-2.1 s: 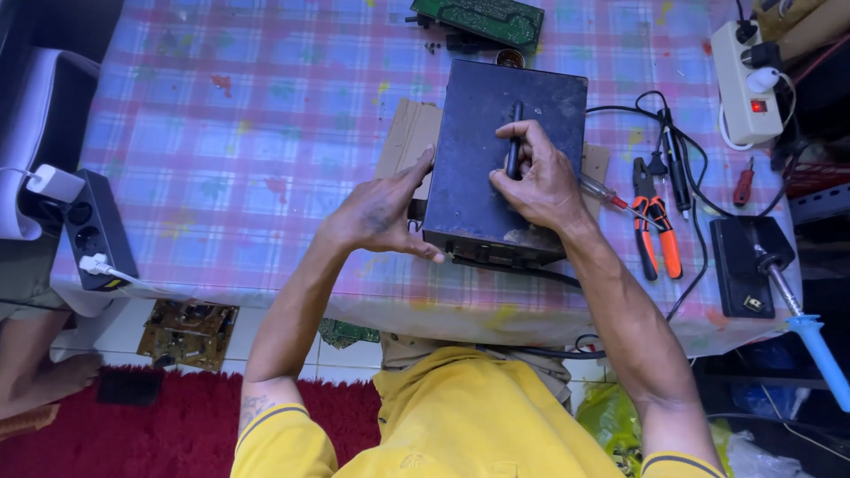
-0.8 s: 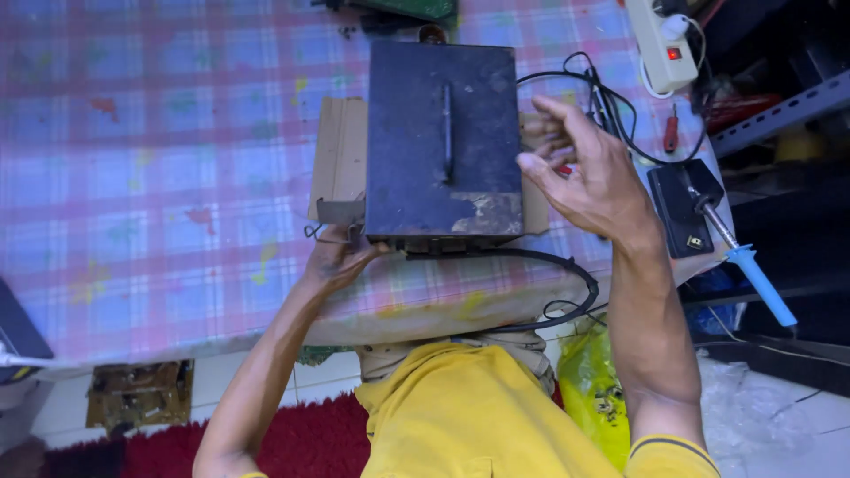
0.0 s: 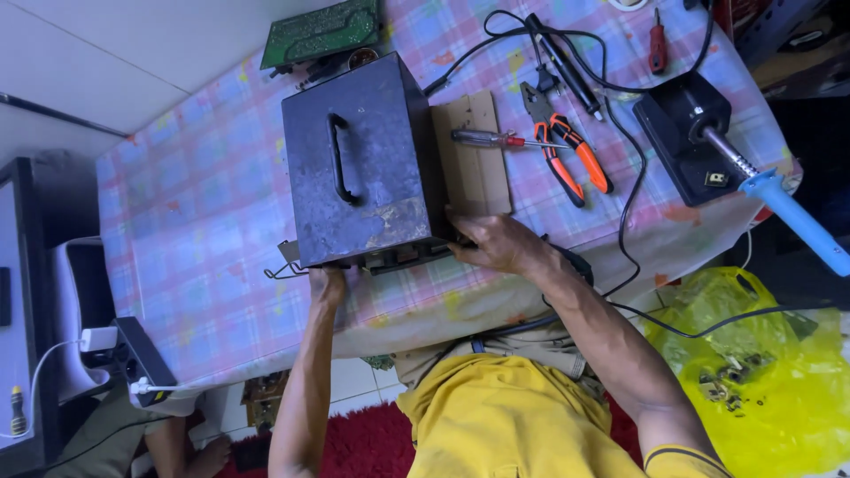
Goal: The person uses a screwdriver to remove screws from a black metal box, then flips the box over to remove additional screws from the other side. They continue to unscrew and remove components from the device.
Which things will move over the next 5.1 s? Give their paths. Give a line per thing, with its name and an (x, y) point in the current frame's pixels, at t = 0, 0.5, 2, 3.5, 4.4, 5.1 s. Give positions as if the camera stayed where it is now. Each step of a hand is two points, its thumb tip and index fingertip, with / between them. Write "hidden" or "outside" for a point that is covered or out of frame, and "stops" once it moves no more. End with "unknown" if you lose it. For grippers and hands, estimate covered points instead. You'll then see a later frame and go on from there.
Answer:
clear and red screwdriver: (499, 139) (499, 139) (519, 195) (552, 81) (594, 173) (516, 199)
orange-handled pliers: (559, 142) (559, 142) (559, 142) (562, 58) (593, 87) (593, 87)
left hand: (336, 257)/(350, 258) (319, 248)/(337, 237) (430, 70)/(390, 16) (435, 57)/(392, 26) (442, 60)/(399, 14) (438, 48)/(402, 15)
right hand: (448, 249)/(450, 231) (477, 247)/(464, 201) (520, 202)/(516, 183) (557, 99)/(567, 79) (590, 185)/(635, 184) (514, 206)/(519, 192)

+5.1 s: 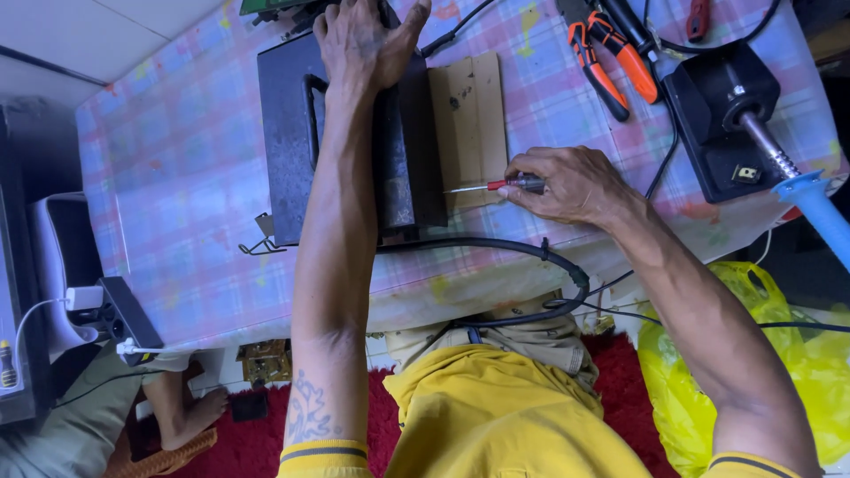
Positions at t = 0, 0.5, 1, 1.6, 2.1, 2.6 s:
left hand: (421, 8)/outside (396, 6)/outside (393, 8)/outside (389, 12)/outside (389, 8)/outside (390, 5)/outside

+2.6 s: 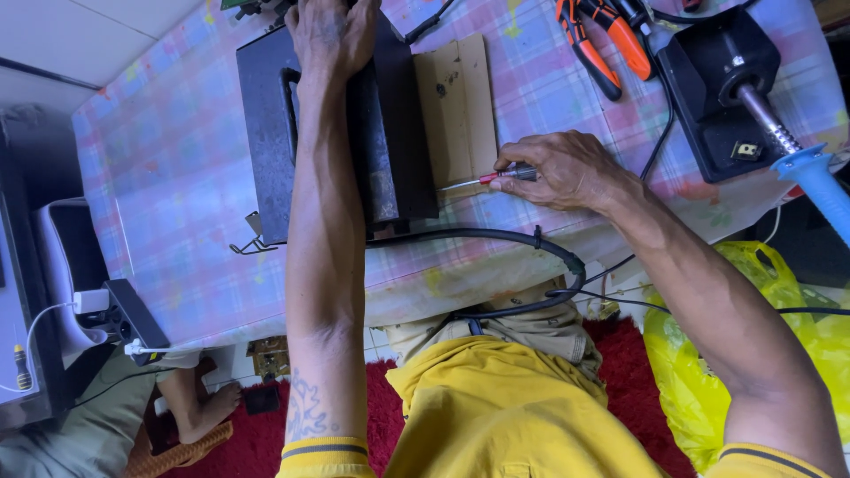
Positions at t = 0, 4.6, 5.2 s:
clear and red screwdriver: (498, 177) (490, 183) (477, 191)
right hand: (499, 186)/(501, 165) (494, 189)/(489, 177) (475, 193)/(464, 190)

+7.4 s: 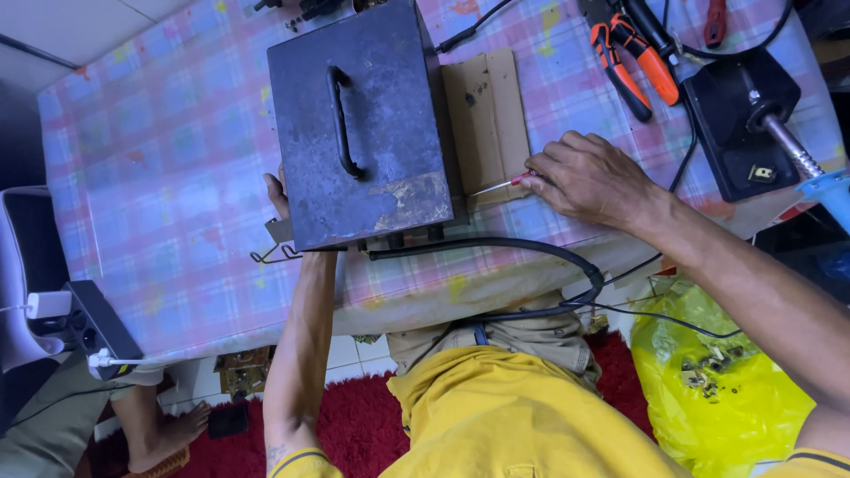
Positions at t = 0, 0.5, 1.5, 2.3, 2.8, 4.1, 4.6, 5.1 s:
black metal box with handle: (364, 130) (365, 132) (369, 133) (370, 131) (371, 129) (372, 128) (377, 141) (380, 142)
clear and red screwdriver: (525, 179) (544, 177) (565, 166) (571, 167) (579, 171) (633, 134) (595, 130) (559, 126)
left hand: (275, 174)/(290, 162) (257, 172)/(255, 154) (492, 51)/(472, 20) (492, 53)/(473, 19) (492, 53)/(475, 20) (491, 55)/(474, 19) (460, 42)/outside (408, 26)/outside
right hand: (525, 188)/(536, 169) (515, 183)/(524, 181) (508, 182)/(511, 191) (502, 182)/(506, 194) (496, 191)/(497, 194) (529, 131)/(536, 129) (572, 70)/(576, 30) (482, 123)/(476, 85)

